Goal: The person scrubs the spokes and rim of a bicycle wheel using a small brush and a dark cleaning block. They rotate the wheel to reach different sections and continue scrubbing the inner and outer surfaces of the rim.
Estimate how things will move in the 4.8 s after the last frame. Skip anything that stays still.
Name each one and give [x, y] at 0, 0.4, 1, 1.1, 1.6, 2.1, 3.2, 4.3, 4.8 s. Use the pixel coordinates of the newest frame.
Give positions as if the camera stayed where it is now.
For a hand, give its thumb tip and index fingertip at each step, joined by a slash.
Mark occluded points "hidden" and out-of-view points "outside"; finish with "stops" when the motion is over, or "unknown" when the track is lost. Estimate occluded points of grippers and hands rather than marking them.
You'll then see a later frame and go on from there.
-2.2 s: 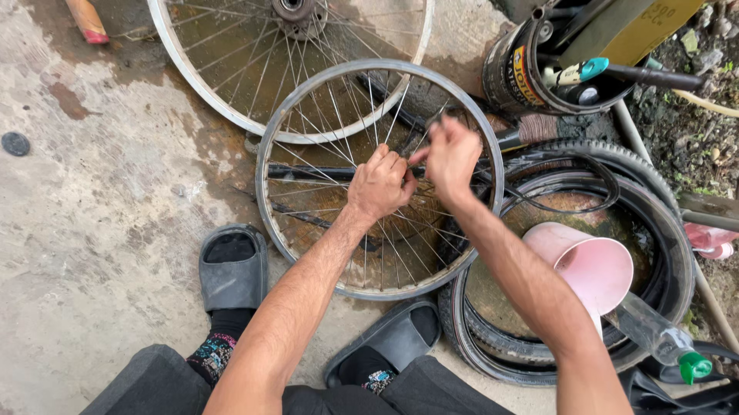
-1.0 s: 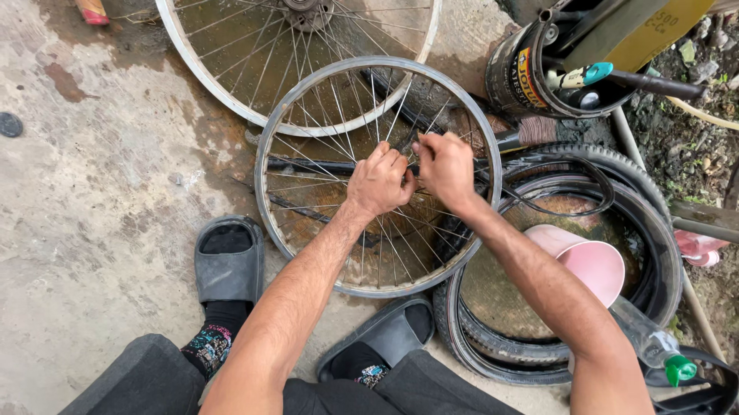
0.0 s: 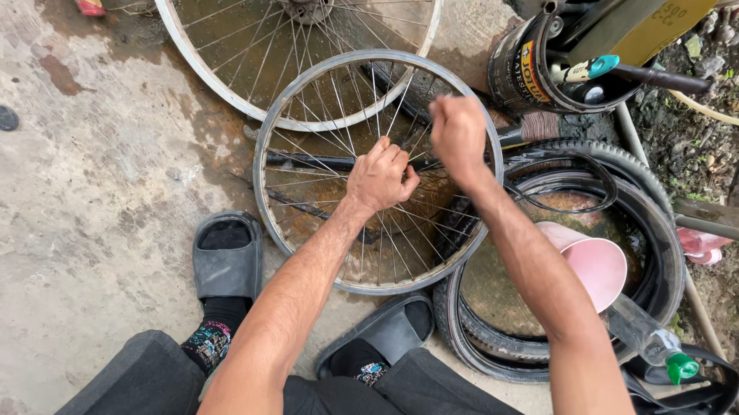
small grey-rimmed bicycle wheel: [378, 172] [379, 176] [387, 177] [390, 175] [393, 170] [411, 169] [445, 201] [395, 178] [392, 174]
small dark cleaning block: [419, 129] [420, 124] [491, 101] [503, 110] [487, 161] [496, 163] hidden [467, 145] hidden
left hand: [406, 167]/[399, 165] [407, 168]/[399, 165] [420, 160]/[411, 151] [422, 149]/[415, 143] [467, 91]/[459, 88] [457, 114]/[448, 102] [582, 289]/[599, 272] [421, 171]/[415, 171] [419, 166]/[411, 171]
right hand: [433, 105]/[436, 109] [421, 129]/[424, 130] [494, 96]/[488, 96] [508, 110]/[505, 104] [485, 159]/[486, 155] [484, 162]/[492, 148] [556, 255]/[560, 252] [456, 140]/[462, 136] [450, 132]/[458, 136]

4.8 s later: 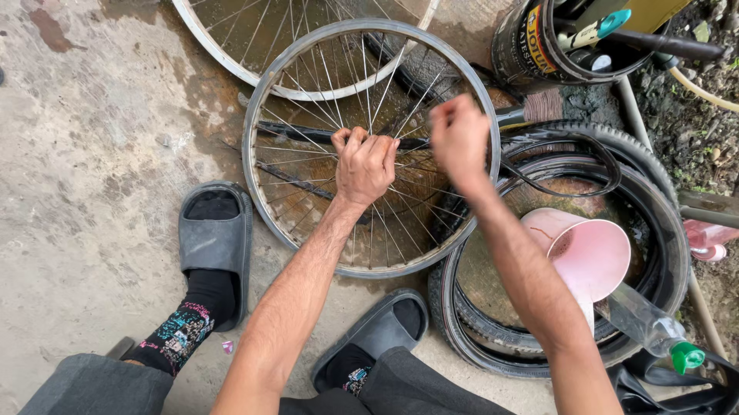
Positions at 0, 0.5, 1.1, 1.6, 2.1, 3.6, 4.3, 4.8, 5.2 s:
small dark cleaning block: hidden hidden hidden hidden hidden [442, 115] [454, 110] [459, 134] [435, 169]
left hand: [398, 140]/[390, 146] [398, 139]/[389, 147] [398, 140]/[388, 147] [397, 139]/[387, 147] [396, 142]/[388, 145] [393, 145]/[388, 146] [396, 144]/[392, 147] [397, 149]/[392, 147] [414, 174]/[417, 156]
right hand: [433, 107]/[441, 112] [438, 106]/[446, 110] [457, 93]/[465, 100] [448, 99]/[457, 110] [464, 92]/[472, 99] [459, 118]/[452, 114] [464, 112]/[456, 106] [454, 140]/[452, 130] [426, 174]/[431, 157]

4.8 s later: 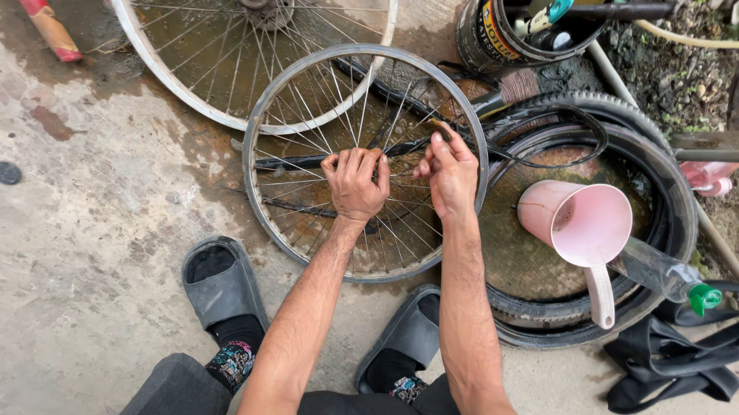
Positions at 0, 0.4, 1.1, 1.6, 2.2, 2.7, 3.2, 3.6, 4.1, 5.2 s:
small grey-rimmed bicycle wheel: [365, 163] [369, 167] [369, 167] [369, 167] [369, 167] [369, 170] [360, 174] stops
small dark cleaning block: [439, 129] [423, 169] [434, 164] [463, 174] [442, 167] [443, 103] [438, 109] [435, 95] [416, 119] [428, 106]
left hand: [383, 158]/[378, 156] [403, 179]/[402, 162] [422, 178]/[420, 175] [448, 171]/[445, 159] [438, 178]/[434, 160] [416, 159]/[399, 121] [403, 135]/[388, 145] [401, 132]/[386, 146] [399, 135]/[385, 145] [394, 137]/[381, 149]
right hand: [436, 135]/[431, 126] [415, 175]/[416, 157] [432, 179]/[438, 156] [468, 199]/[482, 159] [450, 161]/[445, 153] [447, 112]/[445, 99] [447, 107]/[443, 96] [442, 109]/[435, 100] [426, 119]/[427, 107] [435, 98]/[428, 100]

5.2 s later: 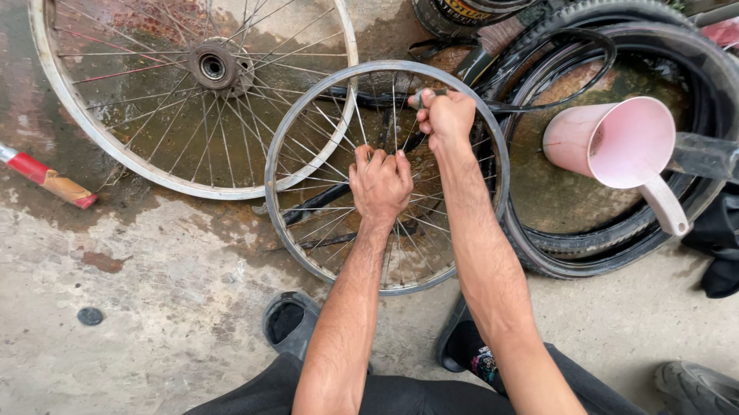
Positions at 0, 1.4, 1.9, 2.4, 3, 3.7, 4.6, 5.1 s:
small grey-rimmed bicycle wheel: [387, 178] [390, 170] [395, 176] [408, 178] [413, 181] stops
small dark cleaning block: [420, 100] [429, 102] [431, 103] [429, 116] [447, 102] [442, 102] [459, 76] [461, 70]
left hand: [400, 152]/[393, 164] [405, 145]/[397, 158] [407, 141]/[399, 147] [415, 138]/[410, 139] [420, 136]/[415, 134] [425, 130]/[417, 121] [428, 130]/[419, 99] [430, 127]/[429, 95]
right hand: [424, 89]/[418, 94] [430, 87]/[424, 95] [422, 98]/[417, 109] [422, 113]/[426, 127] [435, 98]/[435, 110] [435, 95]/[435, 107] [451, 68]/[444, 86] [452, 63]/[447, 74]

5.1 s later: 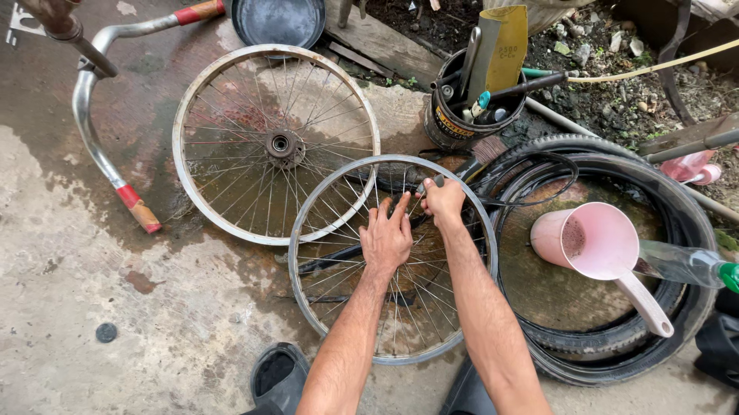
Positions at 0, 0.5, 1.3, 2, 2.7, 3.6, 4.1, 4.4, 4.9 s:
small grey-rimmed bicycle wheel: [393, 259] [385, 263] [388, 255] [386, 258] [377, 254] [367, 252] [362, 252] stops
small dark cleaning block: [432, 184] [423, 193] [421, 208] [411, 225] [408, 221] [404, 223] hidden hidden hidden
left hand: [404, 216]/[404, 194] [406, 221]/[401, 220] [384, 217]/[382, 207] [380, 218]/[378, 209] [378, 219]/[376, 210] [371, 222]/[370, 212] stops
right hand: [425, 178]/[422, 187] [419, 189]/[417, 197] [411, 209]/[414, 217] [406, 217]/[406, 226] [406, 219]/[406, 227] [399, 224]/[403, 231] [410, 228]/[395, 227] [408, 217]/[394, 217] [407, 228]/[390, 223]

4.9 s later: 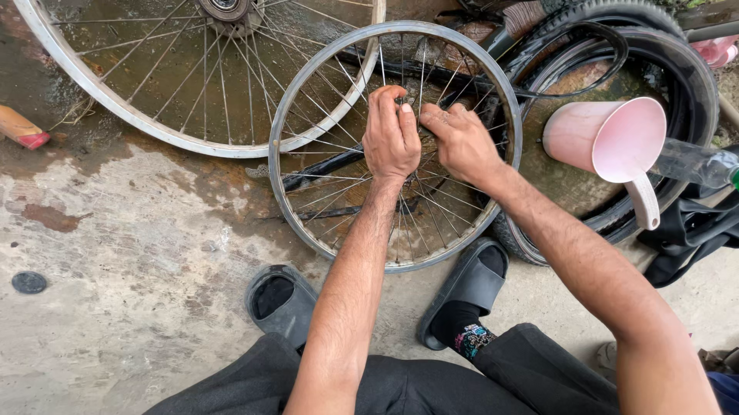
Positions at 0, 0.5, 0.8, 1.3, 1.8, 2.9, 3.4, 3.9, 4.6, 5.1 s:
small grey-rimmed bicycle wheel: [395, 146] [400, 150] [403, 147] [406, 144] [415, 151] [511, 175] [490, 187] [438, 167] [418, 151] [418, 152]
small dark cleaning block: hidden hidden hidden hidden hidden hidden [672, 142] [447, 125] [461, 107] [468, 106]
left hand: [403, 104]/[401, 89] [409, 105]/[406, 91] [409, 105]/[407, 90] [409, 105]/[407, 92] [423, 106]/[414, 92] [652, 179]/[679, 155] [497, 120]/[486, 101] [445, 145]/[436, 148] [436, 146]/[428, 155] [436, 147]/[428, 154]
right hand: [451, 115]/[431, 107] [459, 99]/[445, 101] [461, 109]/[440, 105] [472, 92]/[451, 88] [491, 69]/[474, 59] [587, 146]/[586, 140] [658, 154]/[654, 140] [453, 116]/[442, 112] [467, 111]/[452, 104] [488, 83]/[474, 77]

